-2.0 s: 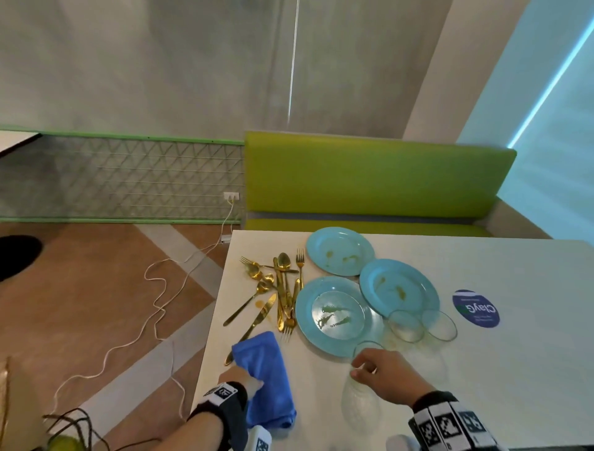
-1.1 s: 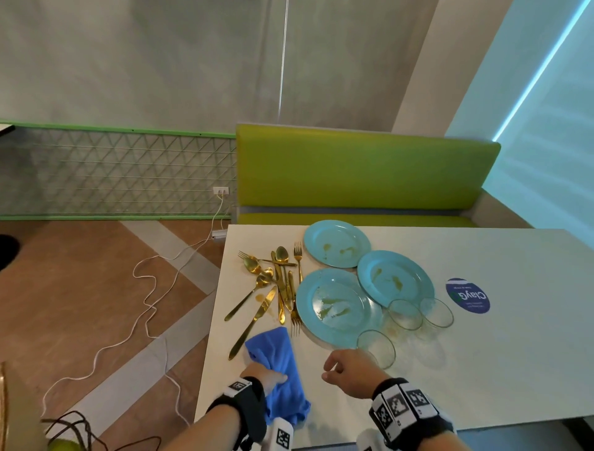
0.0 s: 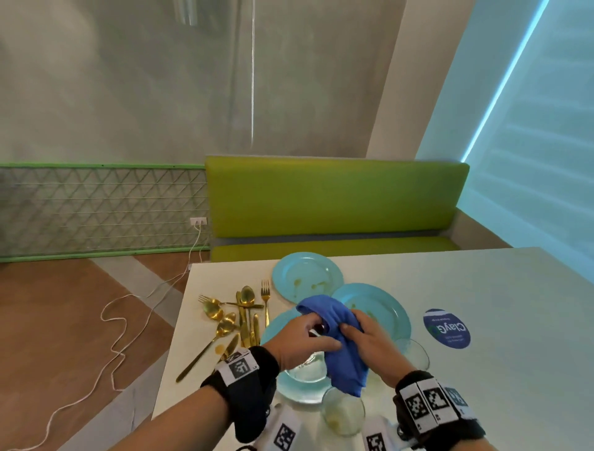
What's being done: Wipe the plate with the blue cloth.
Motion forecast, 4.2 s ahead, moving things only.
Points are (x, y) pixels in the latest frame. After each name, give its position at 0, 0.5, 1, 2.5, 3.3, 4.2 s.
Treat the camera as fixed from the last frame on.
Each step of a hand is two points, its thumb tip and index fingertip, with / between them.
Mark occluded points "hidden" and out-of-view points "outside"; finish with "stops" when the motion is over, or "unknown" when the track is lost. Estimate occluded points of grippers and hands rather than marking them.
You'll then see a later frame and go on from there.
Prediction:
blue cloth: (340, 339) (403, 294) (405, 304) (306, 254) (300, 221) (263, 234)
light blue plate: (307, 277) (307, 277) (307, 274) (282, 258) (295, 258) (297, 258)
left hand: (340, 344)/(340, 332) (293, 283)/(288, 286) (290, 285)/(290, 288) (235, 250)/(251, 247) (244, 250)/(259, 246) (245, 245)/(261, 239)
right hand: (341, 325)/(333, 320) (407, 267)/(398, 276) (405, 282)/(399, 285) (322, 275)/(310, 257) (317, 250)/(306, 223) (266, 254)/(267, 236)

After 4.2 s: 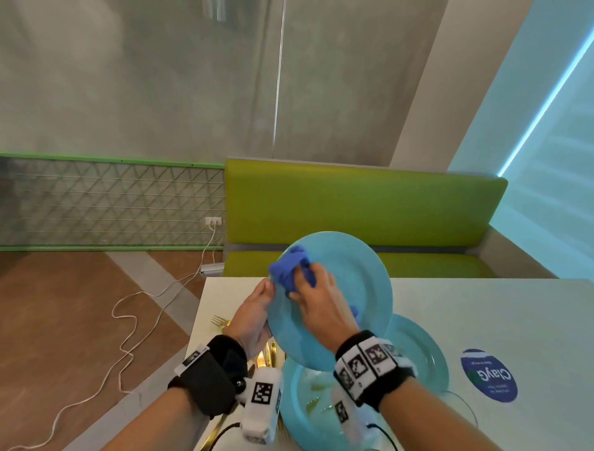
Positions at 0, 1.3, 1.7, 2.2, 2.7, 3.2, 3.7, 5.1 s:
blue cloth: (291, 268) (305, 337) (409, 279) (431, 305) (431, 313) (433, 315) (431, 316) (444, 319)
light blue plate: (330, 299) (308, 290) (305, 287) (320, 299) (323, 301) (330, 298) (338, 302) (335, 299)
light blue plate: (416, 353) (416, 353) (416, 353) (416, 353) (416, 353) (416, 353) (416, 353) (413, 334)
left hand: (271, 280)/(290, 274) (258, 276)/(274, 272) (269, 291)/(274, 294) (294, 306)/(295, 307) (316, 310)/(310, 318) (317, 322)/(317, 324) (321, 326)/(313, 316) (373, 332)/(368, 332)
right hand: (295, 293)/(296, 268) (336, 361)/(305, 337) (414, 283)/(414, 260) (436, 303)/(436, 277) (435, 309)/(436, 286) (438, 311)/(443, 286) (436, 311)/(442, 286) (448, 314)/(456, 291)

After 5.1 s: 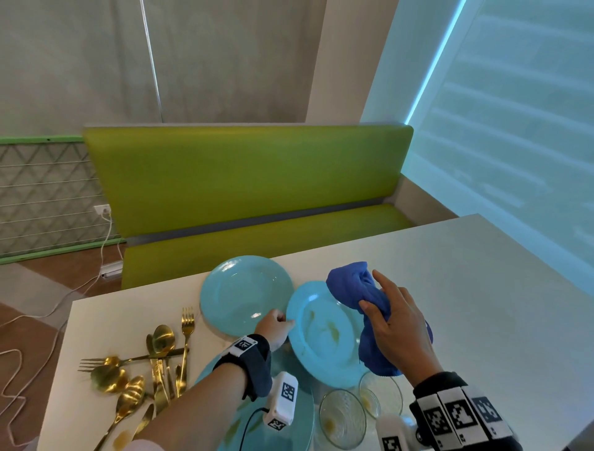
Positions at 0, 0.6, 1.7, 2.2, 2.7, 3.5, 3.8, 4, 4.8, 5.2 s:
blue cloth: (361, 305) (299, 278) (262, 291) (244, 330) (211, 286) (211, 379) (267, 280) (228, 317) (351, 301) (343, 310)
light blue plate: (329, 333) (279, 315) (147, 364) (128, 343) (177, 374) (152, 392) (177, 398) (212, 387) (234, 293) (235, 301)
left hand: (295, 322)/(288, 326) (222, 279)/(237, 271) (120, 289)/(143, 270) (124, 275)/(144, 260) (169, 295)/(190, 284) (151, 309)/(172, 297) (172, 319)/(186, 306) (197, 323)/(213, 312) (218, 309)/(213, 304) (241, 316)/(232, 318)
right hand: (364, 300)/(371, 270) (307, 283)/(308, 261) (289, 303)/(262, 285) (270, 365)/(241, 328) (224, 302)/(206, 264) (244, 401)/(201, 382) (285, 304)/(263, 271) (255, 334)/(224, 305) (363, 290)/(363, 262) (351, 300)/(357, 270)

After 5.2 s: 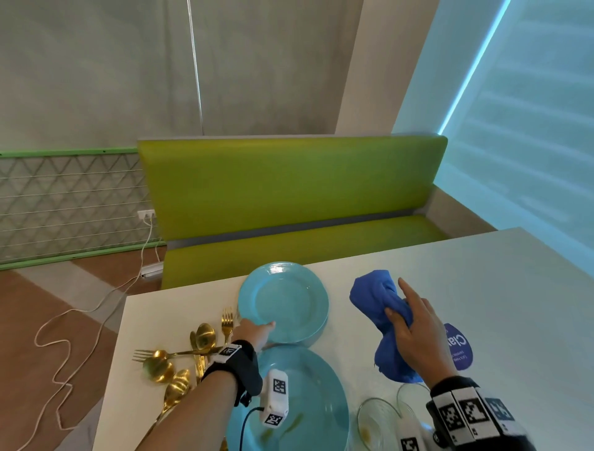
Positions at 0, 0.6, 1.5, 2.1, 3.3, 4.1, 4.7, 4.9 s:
blue cloth: (383, 318) (392, 340) (312, 347) (262, 362) (253, 276) (301, 272) (283, 350) (247, 342)
light blue plate: (283, 302) (279, 314) (235, 437) stops
light blue plate: (291, 405) (291, 405) (261, 393) (236, 354) (273, 351) (265, 343) (262, 324) (282, 341)
left hand: (278, 319)/(268, 322) (268, 325)/(259, 317) (216, 345)/(225, 345) (163, 328)/(183, 312) (203, 315)/(224, 304) (196, 304)/(217, 294) (195, 303)/(211, 290) (222, 315)/(238, 303)
right hand: (391, 308)/(397, 279) (399, 330)/(404, 297) (321, 333)/(318, 306) (285, 388)/(257, 358) (285, 309)/(256, 264) (318, 286)/(297, 261) (316, 391)/(282, 346) (264, 353)/(240, 326)

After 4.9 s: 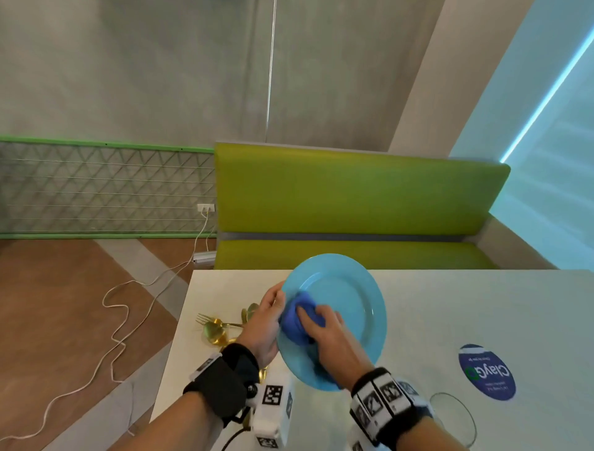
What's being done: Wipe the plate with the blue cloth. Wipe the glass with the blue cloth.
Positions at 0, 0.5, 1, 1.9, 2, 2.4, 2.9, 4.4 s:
blue cloth: (300, 318) (404, 299) (416, 316) (440, 354) (440, 364) (461, 445) (434, 421) (375, 396)
light blue plate: (331, 321) (316, 308) (328, 295) stops
clear drinking glass: outside outside outside outside outside outside (369, 412) (324, 410)
left hand: (282, 291)/(296, 283) (275, 295)/(282, 296) (304, 290)/(301, 297) (323, 406)/(325, 380) outside/(330, 417) outside/(361, 450) (370, 442)/(357, 368) (304, 432)/(333, 380)
right hand: (312, 331)/(294, 303) (411, 284)/(410, 270) (422, 301)/(417, 288) (447, 333)/(445, 320) (448, 343)/(445, 329) (476, 414)/(469, 406) (447, 394)/(441, 398) (304, 424)/(300, 403)

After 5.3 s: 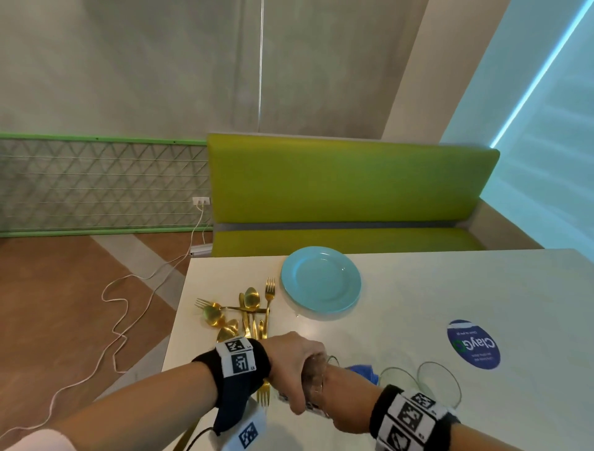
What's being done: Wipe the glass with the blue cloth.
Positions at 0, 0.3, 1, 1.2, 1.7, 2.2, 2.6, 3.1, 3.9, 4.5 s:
blue cloth: (360, 375) (331, 383) (406, 340) (411, 356) (425, 371) (443, 397) (414, 385) (413, 435) outside hidden
clear drinking glass: (316, 383) (319, 355) (309, 339) (312, 338) (319, 325) stops
clear drinking glass: (394, 392) (394, 392) (394, 392) (394, 392) (394, 392) (398, 390) (389, 393) (367, 427) (349, 420) (340, 426)
left hand: (302, 408)/(320, 370) (317, 379)/(325, 329) (328, 369)/(305, 322) (330, 364)/(304, 323) (328, 361)/(285, 333) (412, 428)/(380, 356) (393, 426)/(387, 370) (354, 450)/(379, 395) (357, 440)/(367, 395) (317, 450)/(350, 407)
right hand: (313, 396)/(296, 375) (335, 386)/(316, 370) (407, 347)/(396, 319) (413, 363)/(399, 335) (427, 378)/(413, 349) (446, 406)/(435, 380) (425, 425)/(413, 400) (358, 448)/(346, 432) (341, 447)/(327, 427) unknown

